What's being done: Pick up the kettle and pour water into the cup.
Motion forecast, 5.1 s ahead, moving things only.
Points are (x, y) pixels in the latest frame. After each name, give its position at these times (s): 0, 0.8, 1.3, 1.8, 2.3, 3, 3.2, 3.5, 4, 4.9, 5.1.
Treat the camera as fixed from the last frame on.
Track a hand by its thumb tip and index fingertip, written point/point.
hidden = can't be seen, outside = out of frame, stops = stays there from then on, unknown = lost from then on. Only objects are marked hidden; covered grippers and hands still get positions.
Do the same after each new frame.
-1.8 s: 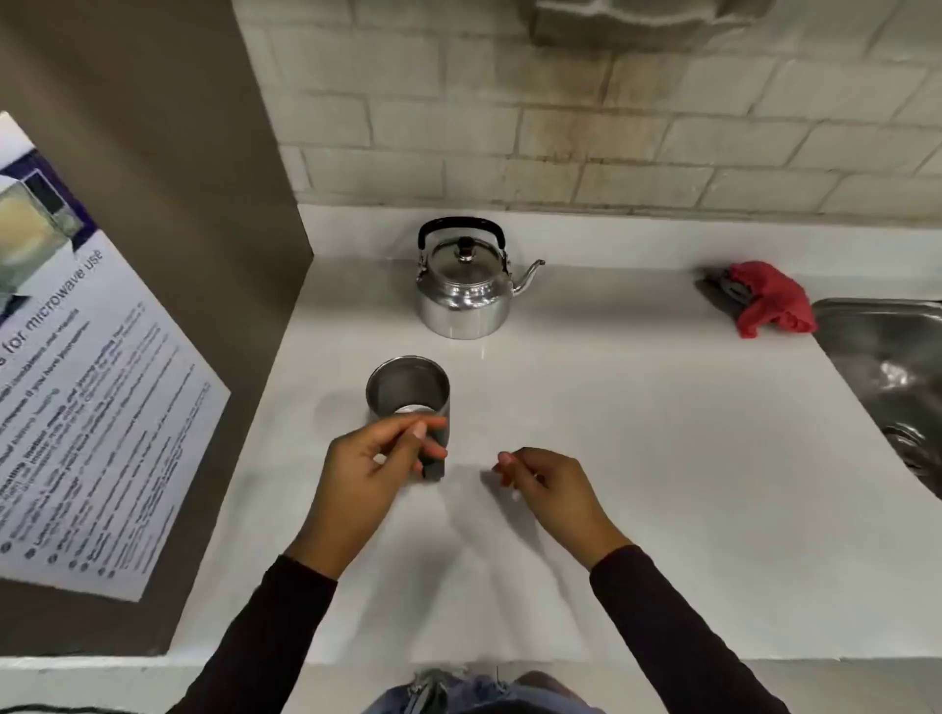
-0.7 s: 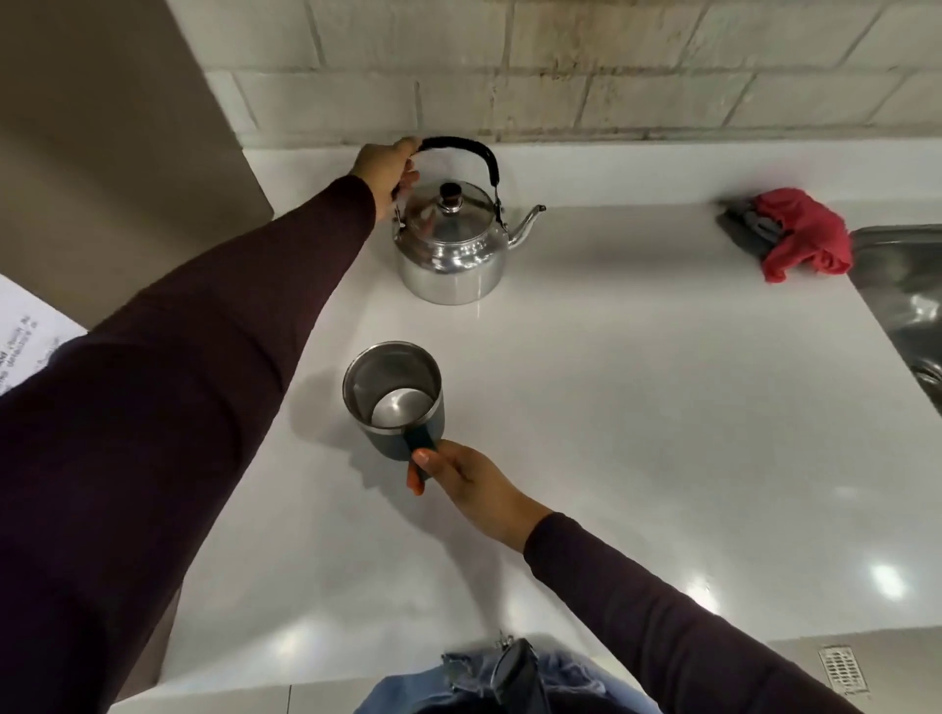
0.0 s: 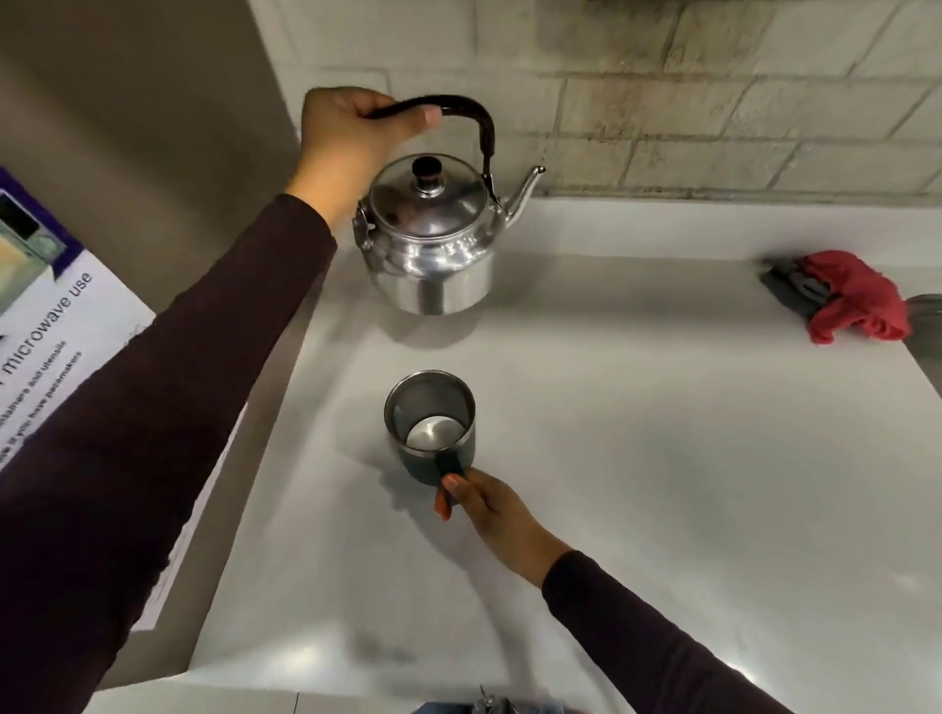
silver kettle with black handle: (430, 233) (209, 506) (203, 583) (191, 592) (161, 679) (159, 693) (156, 696) (158, 688) (156, 688) (177, 681) (185, 660)
left hand: (445, 107)/(418, 124) (170, 271)/(149, 287) (241, 356)/(210, 366) (231, 362)/(200, 369) (211, 416)/(167, 426) (221, 422)/(181, 441) (221, 422)/(184, 443) (222, 423)/(191, 440) (214, 425)/(181, 439) (223, 431)/(185, 448) (171, 460)/(138, 445)

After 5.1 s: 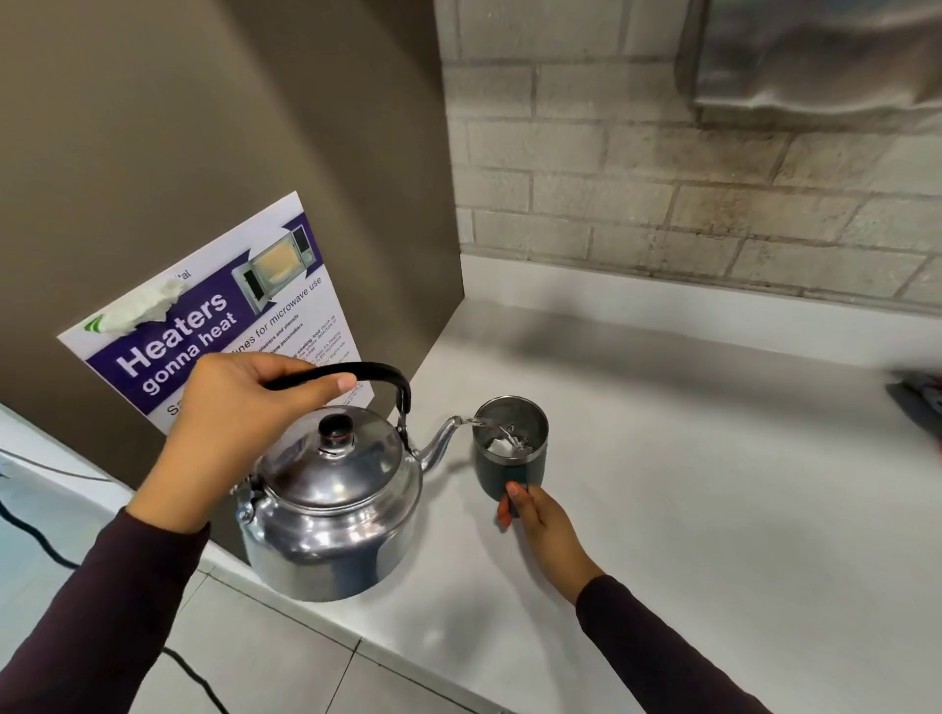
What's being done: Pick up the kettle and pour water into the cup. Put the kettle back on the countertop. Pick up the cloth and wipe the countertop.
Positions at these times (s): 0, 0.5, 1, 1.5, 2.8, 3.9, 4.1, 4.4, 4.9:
silver kettle with black handle: (330, 498) (367, 408) (471, 310) (549, 334) (559, 347) stops
red cloth: hidden outside outside outside outside outside outside outside (846, 569)
left hand: (353, 378)/(338, 367) (354, 304)/(339, 301) (484, 216)/(469, 220) (569, 275)/(556, 272) (581, 324)/(601, 328) (900, 566)/outside (890, 563)/(938, 575) (840, 553)/(897, 565) (630, 513)/(661, 517)
right hand: (512, 483)/(504, 517) (534, 462)/(523, 494) (596, 468)/(574, 479) (627, 479)/(603, 487) (676, 512)/(648, 515) outside outside outside (830, 472)/(827, 475)

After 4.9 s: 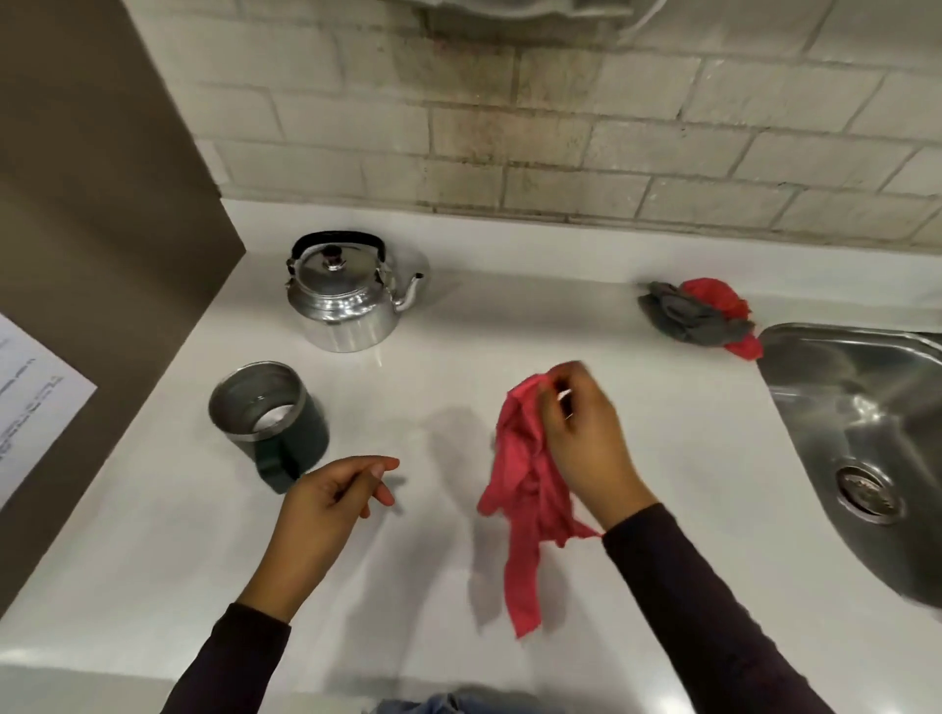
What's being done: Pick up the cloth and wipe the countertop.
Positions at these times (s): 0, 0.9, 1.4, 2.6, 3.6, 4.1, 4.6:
dark green metal mug: (271, 418) (267, 415) (237, 414) (83, 465) (234, 420) (265, 412) (260, 419)
red cloth: (530, 478) (420, 467) (351, 391) (205, 409) (365, 449) (346, 480) (344, 483)
left hand: (374, 465)/(398, 463) (283, 442)/(270, 485) (244, 446)/(209, 496) (70, 514)/(47, 573) (232, 460)/(202, 504) (267, 443)/(243, 490) (232, 446)/(239, 482)
right hand: (542, 389)/(538, 392) (440, 474)/(432, 439) (366, 384)/(360, 367) (195, 418)/(182, 418) (406, 465)/(398, 452) (395, 438)/(383, 434) (401, 430)/(380, 424)

